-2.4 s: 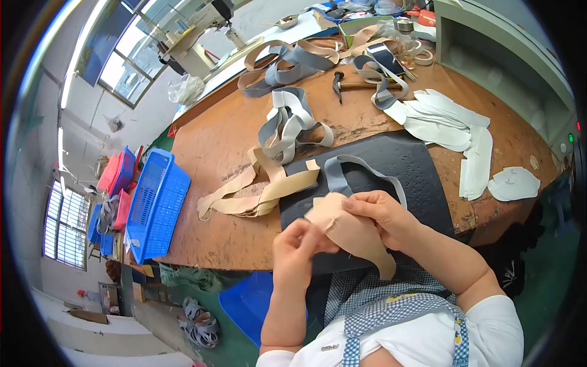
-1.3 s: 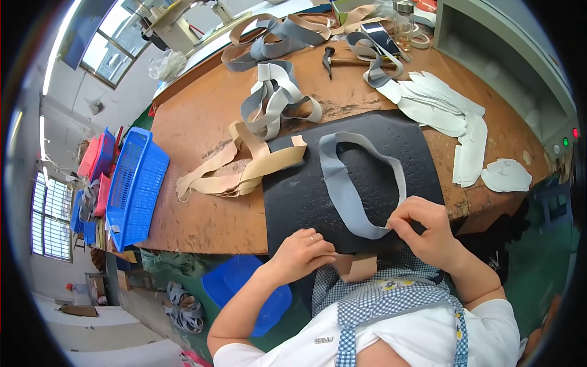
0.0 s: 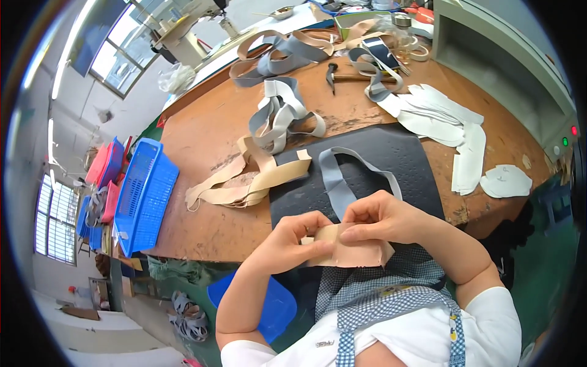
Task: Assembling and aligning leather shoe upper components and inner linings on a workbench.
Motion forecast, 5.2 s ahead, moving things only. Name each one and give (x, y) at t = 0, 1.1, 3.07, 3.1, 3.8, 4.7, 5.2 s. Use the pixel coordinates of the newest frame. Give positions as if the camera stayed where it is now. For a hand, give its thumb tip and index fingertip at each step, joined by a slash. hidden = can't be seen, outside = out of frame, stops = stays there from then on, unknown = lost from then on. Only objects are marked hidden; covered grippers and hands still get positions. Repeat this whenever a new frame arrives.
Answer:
beige lining strip: (350, 250) (343, 163) (369, 175) stops
gray leather shoe upper loop: (338, 183) (338, 183) (382, 192) stops
left hand: (332, 245)/(333, 226) (291, 211)/(289, 199) (360, 209)/(357, 192) (360, 209)/(357, 192) (361, 210)/(358, 196) (357, 208)/(355, 200) (357, 212)/(354, 203)
right hand: (345, 236)/(344, 236) (398, 142)/(368, 155) (381, 204)/(372, 195) (380, 204)/(371, 194) (378, 207)/(371, 197) (376, 210)/(369, 196) (377, 213)/(370, 199)

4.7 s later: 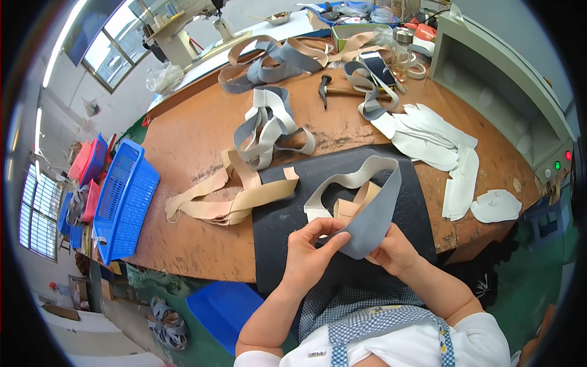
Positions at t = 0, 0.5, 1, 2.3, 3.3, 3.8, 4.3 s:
beige lining strip: (358, 202) (359, 201) (361, 201) (365, 208) (361, 212) (358, 213) (343, 225)
left hand: (346, 236)/(344, 227) (346, 240)/(343, 229) (344, 242)/(341, 232) (347, 248)/(342, 244) (345, 253)/(343, 243) (348, 249)/(344, 241) (351, 248)/(348, 240)
right hand: (366, 237)/(358, 221) (367, 241)/(359, 225) (361, 241)/(356, 233) (375, 230)/(370, 214) (377, 215)/(375, 205) (363, 229)/(356, 212) (359, 227)/(356, 213)

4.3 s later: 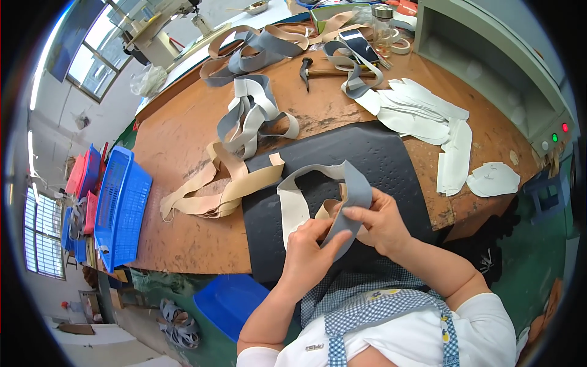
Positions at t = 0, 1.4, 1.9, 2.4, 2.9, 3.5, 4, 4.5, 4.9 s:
beige lining strip: (332, 207) (355, 204) (366, 181) (350, 183) (339, 187) (340, 191) (343, 194) (351, 189) (356, 189)
gray leather shoe upper loop: (353, 202) (317, 150) (333, 203) (324, 198) (302, 226) (305, 220) (297, 216) (303, 213) (309, 217)
left hand: (343, 230)/(340, 223) (337, 233)/(339, 226) (323, 218)/(328, 212) (302, 208)/(306, 189) (324, 229)/(332, 213) (295, 228)/(308, 218) (317, 229)/(313, 218) (322, 227)/(319, 218) (323, 228)/(320, 219)
right hand: (349, 209)/(345, 195) (379, 186)/(376, 151) (355, 238)/(361, 221) (351, 239)/(357, 224) (347, 245)/(346, 211) (343, 245)/(345, 232) (343, 243)/(349, 237) (346, 234)/(352, 230) (344, 236)/(347, 232)

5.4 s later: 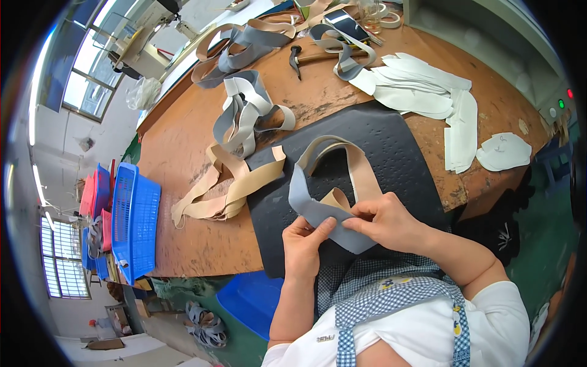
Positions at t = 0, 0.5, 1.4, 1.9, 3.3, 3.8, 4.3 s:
beige lining strip: (360, 174) (362, 178) (362, 180) (216, 206) (317, 234) (313, 234) (304, 230)
gray leather shoe upper loop: (316, 211) (325, 220) (328, 219) (266, 141) (292, 209) (297, 214) (293, 209)
left hand: (330, 220)/(326, 211) (320, 218)/(318, 215) (322, 214)/(313, 205) (314, 195)/(309, 168) (341, 249)/(335, 242) (355, 251)/(338, 222) (303, 236)/(299, 235)
right hand: (347, 225)/(350, 223) (345, 232)/(341, 224) (345, 230)/(343, 225) (404, 187)/(395, 182) (357, 232)/(355, 220) (354, 224)/(349, 197) (347, 238)/(340, 220)

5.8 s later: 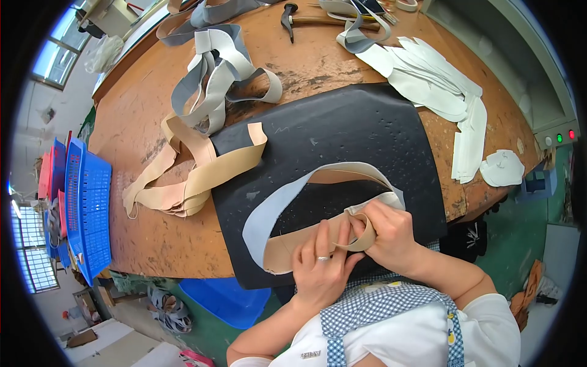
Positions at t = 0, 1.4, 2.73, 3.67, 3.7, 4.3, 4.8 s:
beige lining strip: (298, 246) (380, 209) (331, 251) (332, 238) (332, 237) (322, 245) (394, 194)
gray leather shoe upper loop: (273, 209) (322, 226) (323, 224) (299, 209) (299, 208) (299, 215) (338, 224)
left hand: (349, 252)/(336, 225) (375, 252)/(362, 209) (390, 205)/(384, 198) (372, 234)/(378, 214) (371, 231)/(379, 212) (383, 231)/(385, 198) (390, 238)/(386, 199)
right hand: (357, 219)/(362, 217) (399, 199)/(400, 197) (408, 191)/(404, 193) (394, 206)/(397, 191) (394, 201)/(397, 188) (394, 190)/(401, 190) (414, 192)/(420, 192)

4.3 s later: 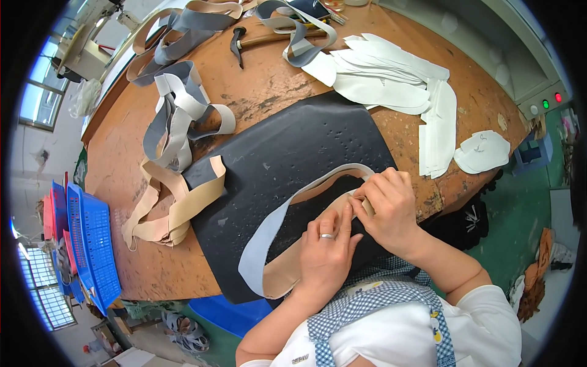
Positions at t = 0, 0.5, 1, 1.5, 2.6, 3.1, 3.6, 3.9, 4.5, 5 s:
beige lining strip: (292, 259) (358, 201) (363, 199) (362, 196) (320, 136) (335, 194) (334, 203) (334, 185) (381, 172) (342, 214)
gray leather shoe upper loop: (266, 234) (305, 238) (306, 236) (311, 232) (283, 55) (325, 142) (328, 147) (303, 137) (362, 153) (342, 149)
left hand: (354, 238)/(348, 207) (363, 243)/(350, 208) (373, 242)/(358, 202) (375, 237)/(371, 194) (294, 231)/(293, 202) (317, 251)/(323, 234) (305, 257)/(306, 242) (291, 259)/(293, 243) (329, 225)/(326, 218) (319, 186)/(324, 210)
right hand: (356, 198)/(363, 197) (378, 197)/(384, 196) (379, 194)/(385, 194) (383, 190)/(389, 188) (330, 80)/(323, 60) (340, 222)/(329, 214) (340, 236)/(336, 228) (349, 178)/(345, 172) (408, 159)/(405, 155) (357, 229)/(349, 221)

